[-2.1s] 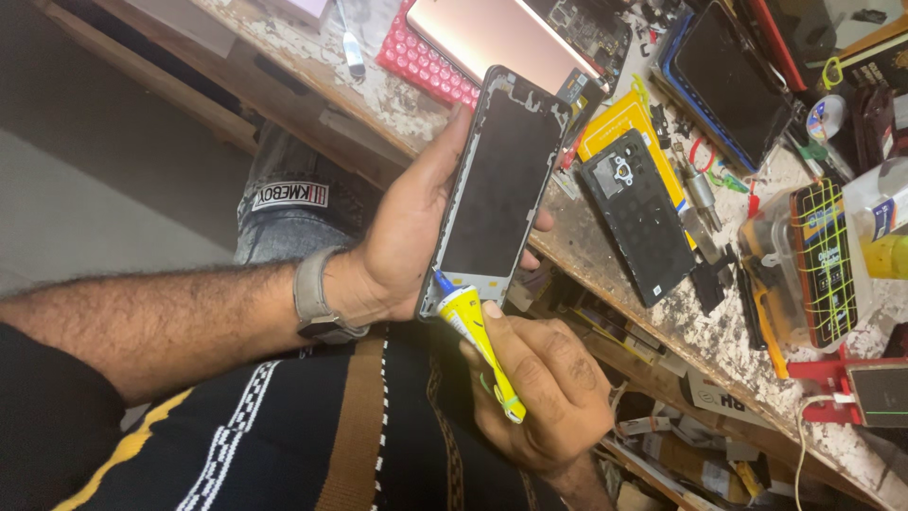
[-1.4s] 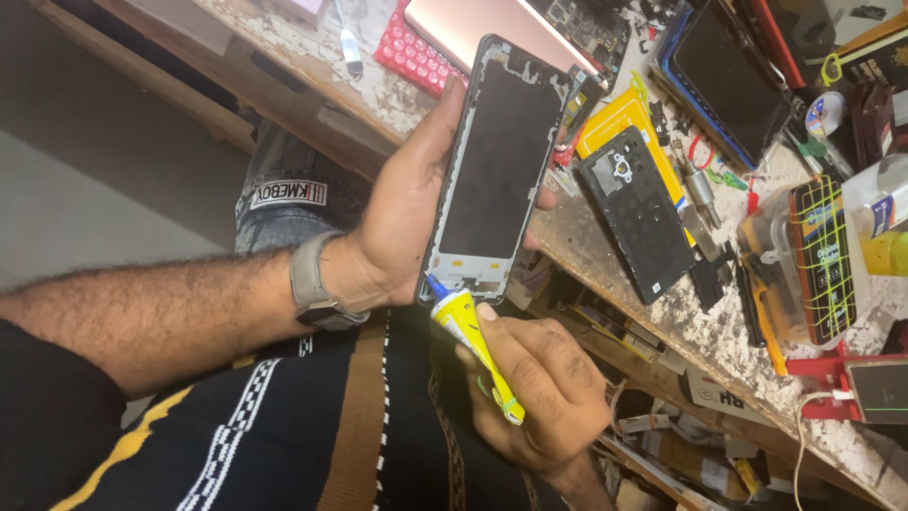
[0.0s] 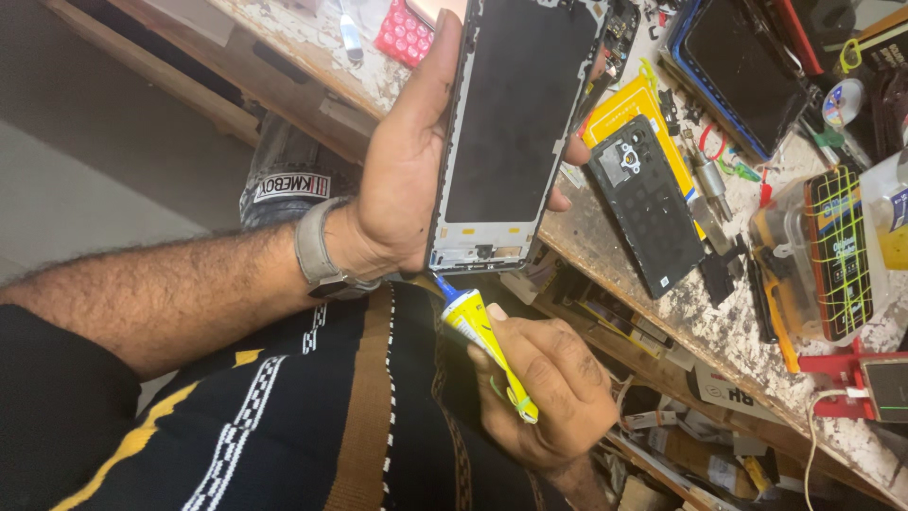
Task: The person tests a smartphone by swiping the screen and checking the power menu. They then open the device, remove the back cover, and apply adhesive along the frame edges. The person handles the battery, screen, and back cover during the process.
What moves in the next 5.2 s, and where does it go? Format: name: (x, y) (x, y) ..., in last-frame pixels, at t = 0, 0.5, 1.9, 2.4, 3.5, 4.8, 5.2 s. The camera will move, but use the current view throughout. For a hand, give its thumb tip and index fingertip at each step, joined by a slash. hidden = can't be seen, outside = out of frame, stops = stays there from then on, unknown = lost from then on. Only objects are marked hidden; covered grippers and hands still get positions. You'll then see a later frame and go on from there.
yellow glue tube with blue nozzle: (485, 343) (489, 348) (512, 344) (509, 345) (534, 339) (563, 335) (572, 334)
left hand: (438, 24)/(570, 54) (436, 18)/(574, 47) (425, 18)/(560, 63) (421, 17)/(566, 49) (416, 12)/(555, 56) (409, 2)/(561, 49) outside/(568, 32)
right hand: (472, 340)/(494, 312) (477, 348)/(500, 321) (498, 339)/(526, 324) (496, 339)/(521, 320) (519, 334)/(548, 323) (550, 329)/(577, 322) (558, 326)/(585, 320)

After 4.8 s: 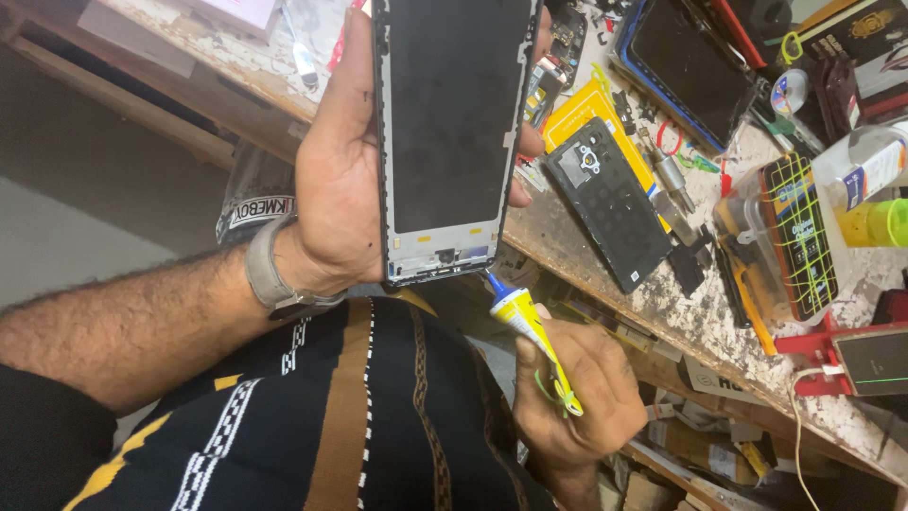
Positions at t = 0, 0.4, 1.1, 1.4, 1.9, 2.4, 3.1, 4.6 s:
smartphone frame without screen: (453, 121) (453, 122) (457, 121) (447, 125) (446, 136) (454, 143) (473, 257) (472, 264)
yellow glue tube with blue nozzle: (533, 335) (542, 333) (522, 337) (536, 333) (541, 330) (556, 326) (624, 238) (587, 254)
left hand: (349, 25)/(500, 61) (346, 24)/(505, 45) (353, 23)/(509, 40) (351, 15)/(507, 47) (348, 21)/(509, 46) (364, 46)/(517, 76) (430, 149)/(541, 208) (437, 166)/(535, 230)
right hand: (521, 330)/(545, 321) (529, 327)/(553, 319) (511, 332)/(536, 323) (524, 328)/(547, 319) (528, 328)/(553, 315) (548, 322)/(570, 312) (598, 240)/(646, 223) (567, 264)/(611, 236)

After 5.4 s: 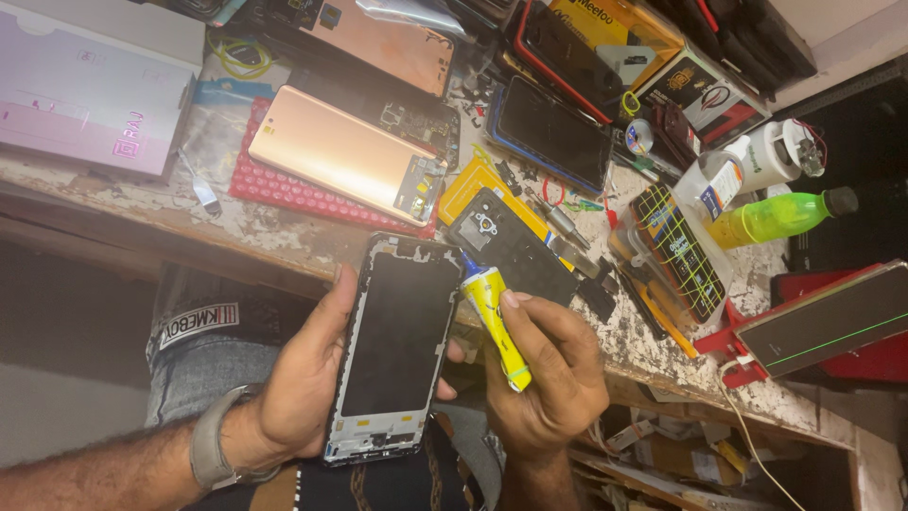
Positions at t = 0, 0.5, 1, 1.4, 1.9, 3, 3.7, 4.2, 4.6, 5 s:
yellow glue tube with blue nozzle: (495, 317) (501, 317) (470, 317) (451, 311) (441, 312) (444, 314) (652, 305) (642, 339) (639, 346) (636, 345)
left hand: (339, 270)/(445, 301) (336, 269)/(443, 295) (347, 268)/(444, 306) (349, 271)/(440, 312) (353, 274)/(443, 307) (351, 277)/(439, 307) (336, 242)/(448, 262) (342, 247)/(447, 267) (351, 256)/(449, 276) (375, 273)/(461, 309)
right hand: (486, 326)/(507, 300) (489, 324)/(512, 301) (462, 328)/(484, 299) (442, 315)/(462, 288) (437, 320)/(451, 289) (436, 320)/(453, 291) (643, 324)/(688, 319) (644, 348)/(661, 356) (650, 340)/(662, 342) (461, 257)/(463, 236)

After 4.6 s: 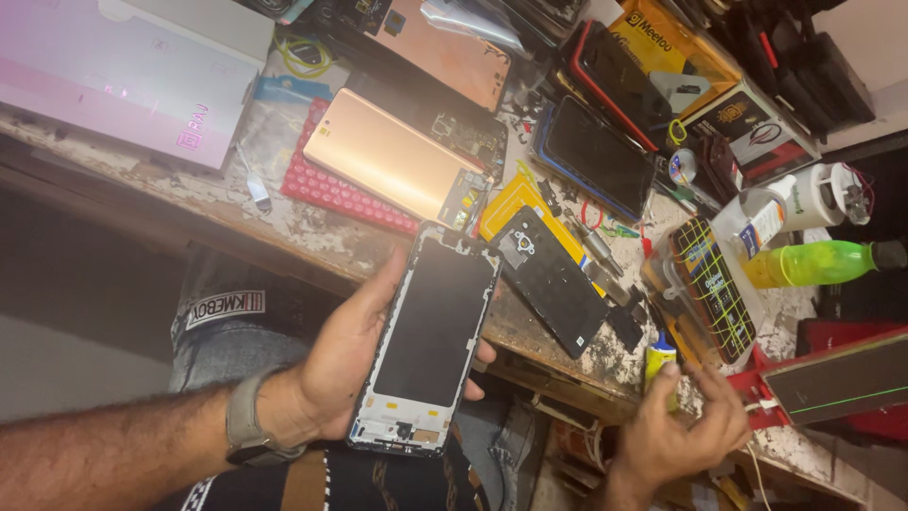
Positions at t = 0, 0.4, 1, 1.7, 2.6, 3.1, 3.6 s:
smartphone frame without screen: (426, 339) (435, 354) (439, 348) (437, 348) (406, 305) (364, 253) (297, 218)
left hand: (392, 250)/(485, 280) (415, 269)/(493, 313) (425, 272)/(487, 328) (422, 270)/(485, 325) (373, 215)/(466, 252) (306, 158)/(410, 172) (216, 150)/(328, 139)
right hand: (672, 364)/(686, 368) (504, 264)/(508, 243) (482, 258)/(487, 240) (482, 253)/(490, 234) (630, 173)/(615, 156) (525, 183)/(511, 167) outside

